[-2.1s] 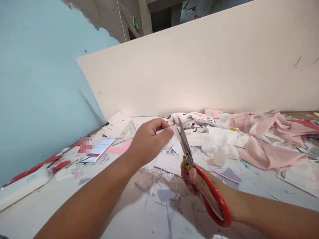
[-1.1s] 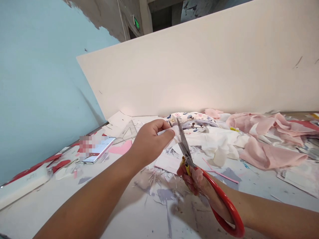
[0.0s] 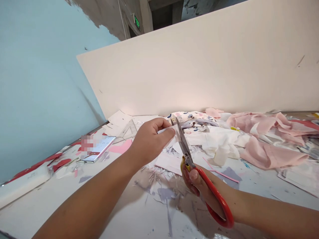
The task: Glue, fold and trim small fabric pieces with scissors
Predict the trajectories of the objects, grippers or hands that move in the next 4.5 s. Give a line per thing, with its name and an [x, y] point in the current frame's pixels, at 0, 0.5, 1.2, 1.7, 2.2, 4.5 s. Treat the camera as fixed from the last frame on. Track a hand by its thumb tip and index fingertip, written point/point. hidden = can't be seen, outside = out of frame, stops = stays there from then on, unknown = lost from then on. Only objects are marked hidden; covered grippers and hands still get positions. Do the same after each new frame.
scissors with red and yellow handles: [194, 171] [193, 169] [203, 157] [210, 151] [202, 157] [198, 171]
small pale pink fabric piece: [175, 133] [176, 133] [182, 163] [183, 149] [178, 138] [175, 132]
left hand: [173, 130]/[168, 136] [175, 130]/[169, 136] [192, 178]/[190, 162] [182, 156]/[176, 160] [179, 138]/[174, 142] [176, 135]/[170, 141]
right hand: [190, 169]/[195, 186] [187, 167]/[194, 187] [187, 168]/[191, 171] [190, 151]/[195, 154] [194, 160]/[190, 165] [197, 166]/[186, 179]

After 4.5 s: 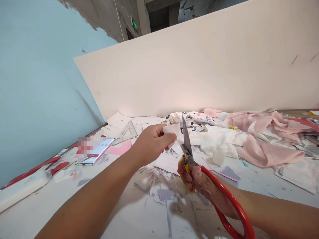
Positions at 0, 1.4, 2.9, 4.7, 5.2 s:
scissors with red and yellow handles: [196, 171] [193, 170] [192, 164] [194, 171] [195, 170]
right hand: [195, 166]/[185, 180] [186, 169]/[189, 182] [182, 160]/[188, 183] [193, 179]/[178, 177] [194, 167]/[187, 182]

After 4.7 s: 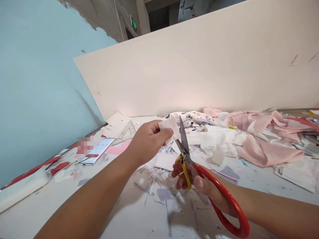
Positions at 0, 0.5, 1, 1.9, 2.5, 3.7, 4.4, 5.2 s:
scissors with red and yellow handles: [194, 170] [195, 169] [194, 169] [193, 169] [192, 168] [192, 166] [177, 192] [179, 192]
small pale pink fabric piece: [170, 128] [172, 131] [173, 131] [173, 132] [172, 132] [169, 130] [182, 147] [174, 162]
left hand: [170, 132]/[164, 141] [172, 135]/[165, 144] [173, 137]/[167, 145] [173, 136]/[166, 144] [174, 134]/[166, 143] [162, 128]/[161, 138] [180, 147]/[181, 152] [161, 164]/[168, 154]
right hand: [193, 179]/[178, 177] [193, 167]/[187, 181] [189, 167]/[187, 181] [186, 167]/[185, 181] [184, 167]/[187, 183] [180, 167]/[192, 180] [182, 194]/[186, 187] [184, 166]/[180, 165]

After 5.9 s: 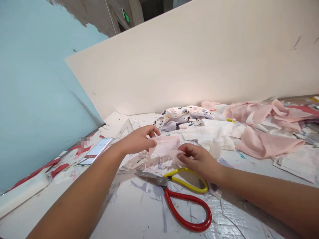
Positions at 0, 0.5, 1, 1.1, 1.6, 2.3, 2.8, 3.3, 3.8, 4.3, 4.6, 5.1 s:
small pale pink fabric piece: [165, 146] [168, 153] [167, 155] [167, 155] [166, 154] [166, 154] [166, 154] [166, 153] [167, 151] [167, 151] [171, 154] [171, 155]
left hand: [154, 144]/[159, 137] [158, 148]/[157, 141] [156, 150]/[157, 142] [156, 150]/[157, 142] [156, 150]/[156, 142] [155, 150]/[155, 141] [156, 149]/[154, 141] [156, 149]/[154, 141] [155, 148]/[152, 140] [155, 149]/[154, 140] [165, 159]/[169, 146] [166, 158]/[169, 158]
right hand: [179, 154]/[179, 158] [181, 150]/[182, 151] [181, 155]/[179, 156] [181, 157]/[179, 158] [179, 154]/[179, 155] [180, 154]/[180, 156] [179, 154]/[180, 156] [180, 153]/[184, 154] [179, 150]/[184, 150] [179, 152]/[183, 152] [176, 154]/[180, 154] [174, 159]/[176, 157]

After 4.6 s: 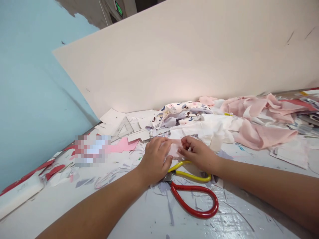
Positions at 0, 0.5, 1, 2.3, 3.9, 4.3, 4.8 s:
small pale pink fabric piece: [174, 149] [174, 150] [170, 153] [172, 154] [166, 151] [167, 150] [168, 148]
translucent glue bottle: [216, 143] [216, 143] [216, 143] [216, 143] [216, 143] [216, 137] [217, 126]
left hand: [168, 155]/[172, 142] [169, 153]/[172, 153] [162, 151]/[169, 155] [168, 149]/[169, 152] [164, 146]/[162, 148] stops
right hand: [179, 149]/[183, 149] [177, 154]/[179, 152] [178, 156]/[168, 141] [181, 152]/[181, 155] [207, 146]/[212, 134] unknown

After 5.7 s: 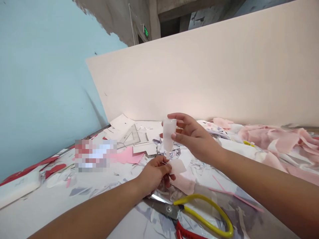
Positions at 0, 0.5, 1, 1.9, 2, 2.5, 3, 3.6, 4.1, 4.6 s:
translucent glue bottle: [169, 134] [176, 140] [182, 136] [182, 142] [181, 142] [182, 140] [182, 139] [180, 139] [179, 139] [177, 142]
left hand: [172, 166]/[169, 165] [172, 161]/[169, 163] [170, 162]/[167, 163] [174, 164]/[171, 160] [174, 166]/[171, 159] [163, 152]/[178, 156] [161, 150]/[177, 156] [159, 148]/[176, 154] [159, 148]/[175, 155] [158, 149]/[174, 155]
right hand: [172, 133]/[170, 119] [177, 136]/[177, 128] [181, 135]/[180, 126] [179, 142]/[179, 128] [179, 141]/[179, 128] [179, 137]/[179, 131] [180, 139]/[181, 128] [180, 136]/[180, 132] [181, 137]/[179, 132] [179, 139]/[178, 124]

